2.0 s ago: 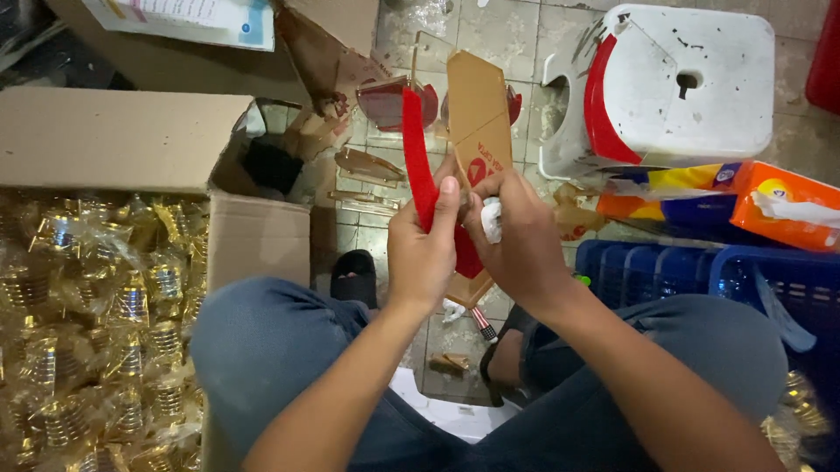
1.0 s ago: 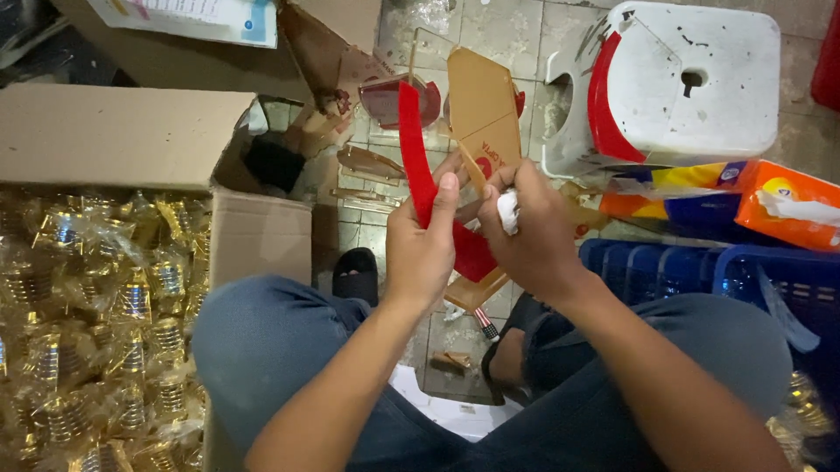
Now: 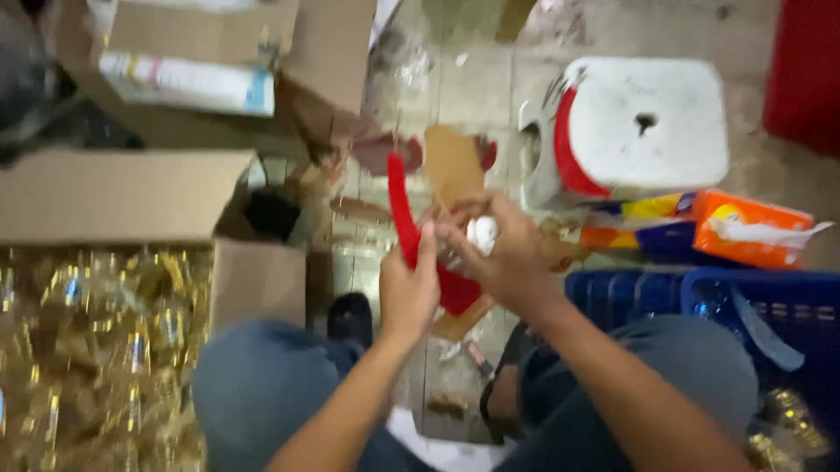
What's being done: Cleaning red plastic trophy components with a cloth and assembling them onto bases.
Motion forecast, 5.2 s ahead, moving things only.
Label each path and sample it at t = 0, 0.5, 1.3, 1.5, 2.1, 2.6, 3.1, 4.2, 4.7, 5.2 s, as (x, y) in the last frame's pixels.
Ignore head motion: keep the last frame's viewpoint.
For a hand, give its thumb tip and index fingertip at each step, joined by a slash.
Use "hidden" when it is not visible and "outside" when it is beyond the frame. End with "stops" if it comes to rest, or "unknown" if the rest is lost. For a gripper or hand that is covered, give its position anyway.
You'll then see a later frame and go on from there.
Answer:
clear acrylic trophy with red curved trim: (440, 243) (462, 264) (443, 258) (445, 263) (460, 259) (456, 251) (455, 248) (466, 275) (471, 279) (476, 287)
brown protective backing paper: (454, 168) (480, 185) (476, 183) (484, 188) (487, 191) (489, 175) (488, 175) (489, 197) (484, 212) (479, 220)
crumpled white tissue: (482, 233) (493, 251) (472, 249) (476, 251) (490, 252) (505, 240) (513, 236) (505, 237) (500, 255) (512, 247)
left hand: (432, 227)/(441, 234) (453, 248)/(461, 228) (439, 247)/(445, 238) (440, 249)/(447, 233) (458, 239)/(459, 223) (450, 228)/(462, 204) (455, 221)/(470, 195) (467, 255)/(473, 232) (465, 255)/(481, 225) (462, 253)/(474, 220)
right hand: (438, 226)/(459, 211) (465, 243)/(469, 221) (456, 236)/(463, 239) (461, 243)/(462, 240) (459, 257)/(470, 248) (477, 230)/(486, 248) (486, 223)/(495, 245) (476, 225)/(481, 220) (478, 246)/(484, 242) (487, 242)/(488, 242)

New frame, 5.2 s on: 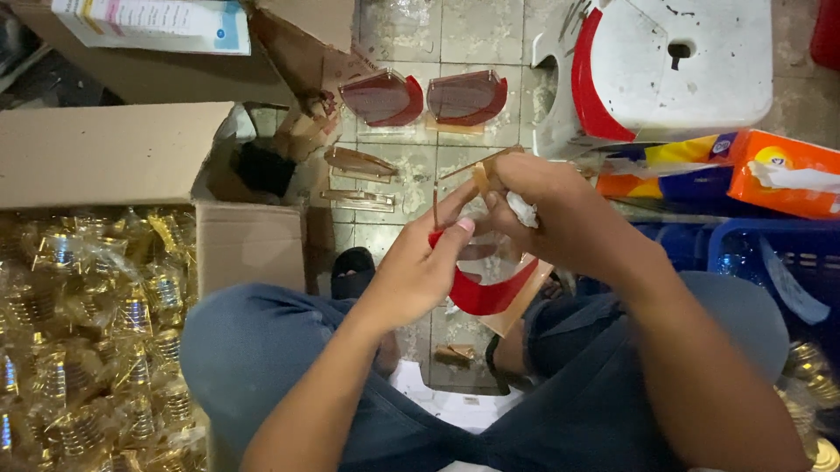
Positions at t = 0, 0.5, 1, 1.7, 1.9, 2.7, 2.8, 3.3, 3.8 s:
clear acrylic trophy with red curved trim: (479, 256) (476, 254) (469, 250) (478, 256) (477, 254) (475, 242) (478, 243) (486, 235) (492, 265)
brown protective backing paper: (483, 178) (491, 181) hidden hidden hidden hidden hidden (506, 178) hidden
crumpled white tissue: (521, 210) (515, 201) (507, 219) (515, 203) (523, 203) (521, 197) (529, 194) (540, 192) (534, 222)
left hand: (462, 218)/(478, 178) (456, 219)/(473, 176) (461, 233)/(477, 209) (459, 239)/(486, 203) (463, 236)/(486, 184) (464, 233)/(485, 198) (469, 232)/(496, 197) (475, 222)/(495, 182) (483, 240)/(500, 206)
right hand: (493, 204)/(494, 204) (478, 199)/(476, 155) (478, 196)/(477, 176) (486, 189)/(488, 169) (486, 181)/(491, 170) (498, 171)/(493, 170) (504, 166)/(499, 167) (506, 173)/(511, 168) (491, 213)/(502, 212)

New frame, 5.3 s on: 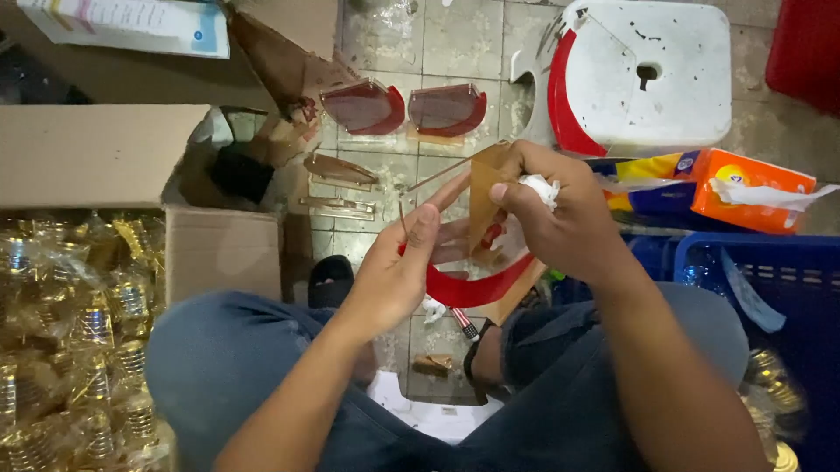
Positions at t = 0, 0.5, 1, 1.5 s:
clear acrylic trophy with red curved trim: (462, 246) (480, 265) (492, 285) (474, 256)
brown protective backing paper: (487, 194) (493, 201) (506, 225) (487, 200)
crumpled white tissue: (538, 190) (545, 192) (554, 200) (535, 207)
left hand: (434, 204)/(473, 172) (421, 200)/(466, 174) (410, 208)/(458, 184) (411, 211)/(447, 178)
right hand: (500, 175)/(495, 196) (514, 183)/(513, 194) (530, 197)/(529, 206) (512, 200)/(523, 181)

